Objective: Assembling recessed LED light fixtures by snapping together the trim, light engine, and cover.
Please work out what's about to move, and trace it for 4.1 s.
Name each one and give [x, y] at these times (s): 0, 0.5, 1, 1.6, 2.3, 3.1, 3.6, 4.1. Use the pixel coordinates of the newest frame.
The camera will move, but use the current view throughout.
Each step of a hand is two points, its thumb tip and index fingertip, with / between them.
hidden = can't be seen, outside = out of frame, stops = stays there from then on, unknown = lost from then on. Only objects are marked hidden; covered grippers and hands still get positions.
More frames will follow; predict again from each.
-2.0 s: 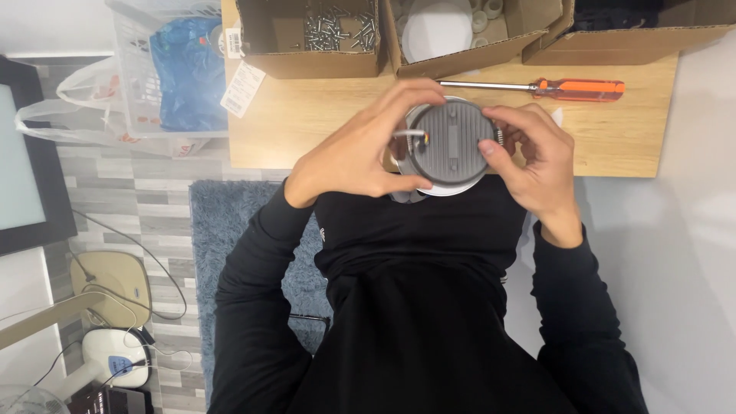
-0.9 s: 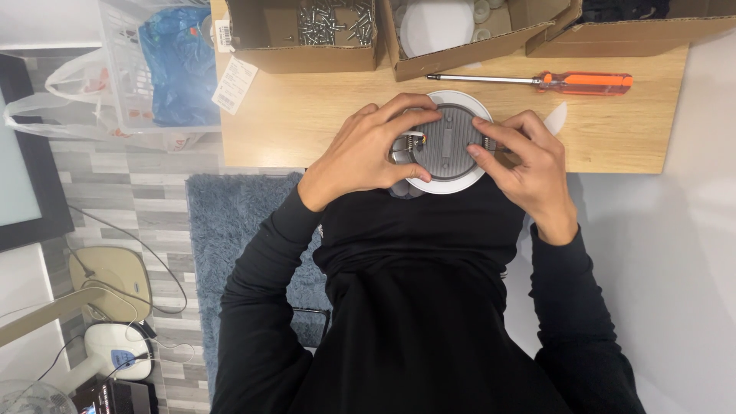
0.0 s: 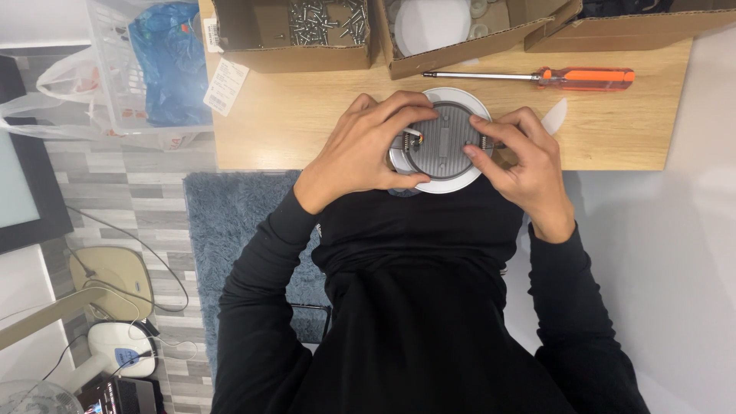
dark gray ribbed light housing: [444, 140] [446, 141] [451, 144] [454, 141] [459, 206] [450, 209] [393, 216] hidden
large white light trim with diffuser: [443, 141] [445, 141] [446, 140] [454, 138] [487, 209] [475, 209] [407, 214] [284, 177]
left hand: [428, 183]/[435, 116] [454, 185]/[471, 111] [460, 177]/[481, 116] [472, 177]/[486, 117] [464, 241]/[481, 157] [458, 245]/[462, 159] [391, 270]/[396, 161] [241, 197]/[253, 178]
right hand: [466, 144]/[474, 121] [466, 146]/[475, 121] [471, 147]/[485, 124] [541, 143]/[525, 116] [460, 277]/[512, 152] [468, 260]/[489, 141] [398, 278]/[441, 150] [442, 209]/[459, 132]

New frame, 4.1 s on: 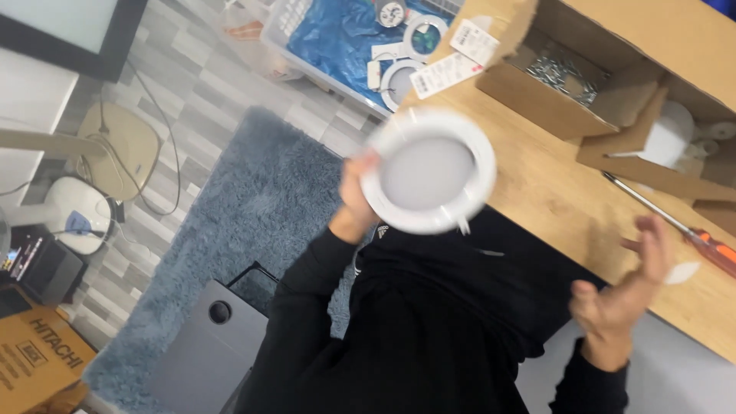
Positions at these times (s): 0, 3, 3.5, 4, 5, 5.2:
white trim ring: hidden outside outside [598, 229] [590, 228] [590, 227]
white diffuser disc: hidden hidden hidden [696, 134] [640, 125] [627, 121]
left hand: [375, 163]/[392, 154] outside outside [571, 280]/[568, 203] [575, 273]/[563, 208] [575, 273]/[563, 208]
right hand: [577, 283]/[645, 234] [566, 254]/[591, 232] [603, 263]/[614, 238] [730, 175]/[702, 154] [607, 142]/[655, 127] [611, 146]/[651, 128]

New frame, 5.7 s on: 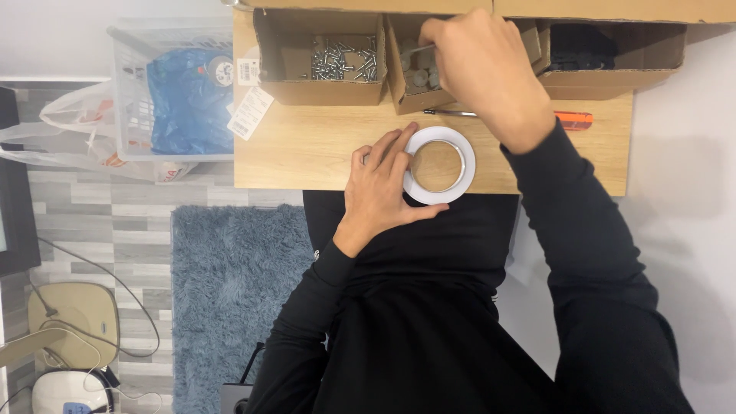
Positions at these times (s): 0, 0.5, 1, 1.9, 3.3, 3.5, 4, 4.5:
white trim ring: [437, 166] [442, 161] [447, 161] [448, 154] stops
white diffuser disc: [423, 48] [461, 53] [453, 142] [448, 156] [447, 154] stops
left hand: [449, 206]/[405, 170] [448, 205]/[410, 166] [463, 184]/[440, 141] [453, 186]/[447, 146] [439, 173]/[446, 152] [440, 172]/[444, 156] [443, 170]/[445, 151] [445, 169]/[442, 157]
right hand: [456, 47]/[437, 48] [478, 57]/[474, 51] [457, 151]/[471, 119] [487, 149]/[499, 125] [494, 148]/[496, 129] [493, 149]/[496, 131] [489, 150]/[490, 137] [445, 172]/[447, 167]

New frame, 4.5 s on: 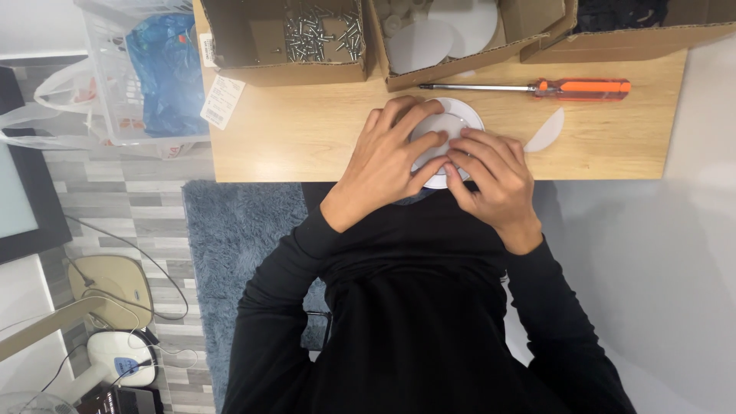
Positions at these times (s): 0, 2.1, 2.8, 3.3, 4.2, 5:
silver finned light engine with cable: hidden outside [453, 154] [454, 151] [445, 148] [444, 146]
left hand: [445, 158]/[441, 144] outside [463, 204]/[460, 129] [453, 185]/[457, 127] [444, 184]/[447, 131] [442, 181]/[446, 130]
right hand: [444, 161]/[447, 155] [454, 163]/[457, 157] [494, 148]/[496, 117] [475, 141]/[482, 116] [463, 143]/[467, 124] [464, 140]/[465, 122]

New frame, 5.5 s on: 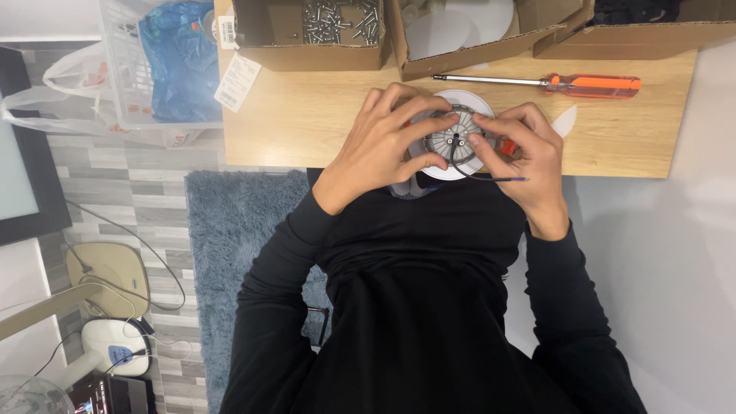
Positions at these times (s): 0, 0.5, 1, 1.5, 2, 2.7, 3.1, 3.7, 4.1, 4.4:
white trim ring: [453, 135] [455, 132] [458, 126] [460, 127] [461, 128] [459, 128] [459, 139] [489, 185] [494, 189] [490, 184]
silver finned light engine with cable: [455, 136] [458, 135] [459, 134] [460, 133] [461, 134] [461, 134] [462, 140] [466, 186] stops
left hand: [452, 167]/[455, 121] [466, 164]/[474, 108] [478, 158]/[475, 108] [477, 159]/[477, 105] [479, 158]/[484, 111] [482, 159]/[482, 115] [481, 156]/[481, 121] [501, 215]/[499, 157] [492, 213]/[497, 152] [488, 211]/[490, 149]
right hand: [471, 133]/[477, 116] [469, 130]/[477, 114] [470, 129]/[478, 114] [487, 121]/[489, 109] [491, 119]/[493, 109] [493, 117]/[494, 106] [517, 121]/[510, 110] [503, 238]/[523, 144] [512, 232]/[517, 136] [514, 211]/[502, 129]

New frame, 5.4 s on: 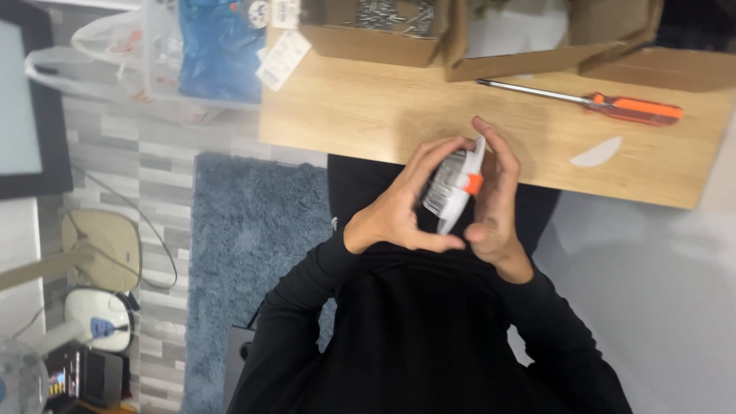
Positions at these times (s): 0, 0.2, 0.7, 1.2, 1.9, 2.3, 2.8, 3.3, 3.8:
white trim ring: [463, 186] [383, 164] [186, 42] [276, 64] hidden hidden hidden hidden hidden
white diffuser disc: hidden [384, 165] [183, 39] [279, 66] hidden hidden hidden hidden hidden
white trim ring: hidden hidden hidden hidden hidden hidden hidden outside [586, 91]
left hand: [465, 254]/[462, 137] [368, 217]/[381, 114] [130, 53]/[151, 17] [261, 60]/[259, 66] [283, 70]/[286, 63] [213, 22]/[208, 14] [384, 136]/[388, 131] [474, 186]/[476, 186] [514, 180]/[511, 155]
right hand: [475, 243]/[494, 128] [480, 219]/[501, 137] [480, 151]/[495, 138] [473, 143]/[481, 140] [471, 147]/[479, 139] [539, 121]/[553, 110] unknown

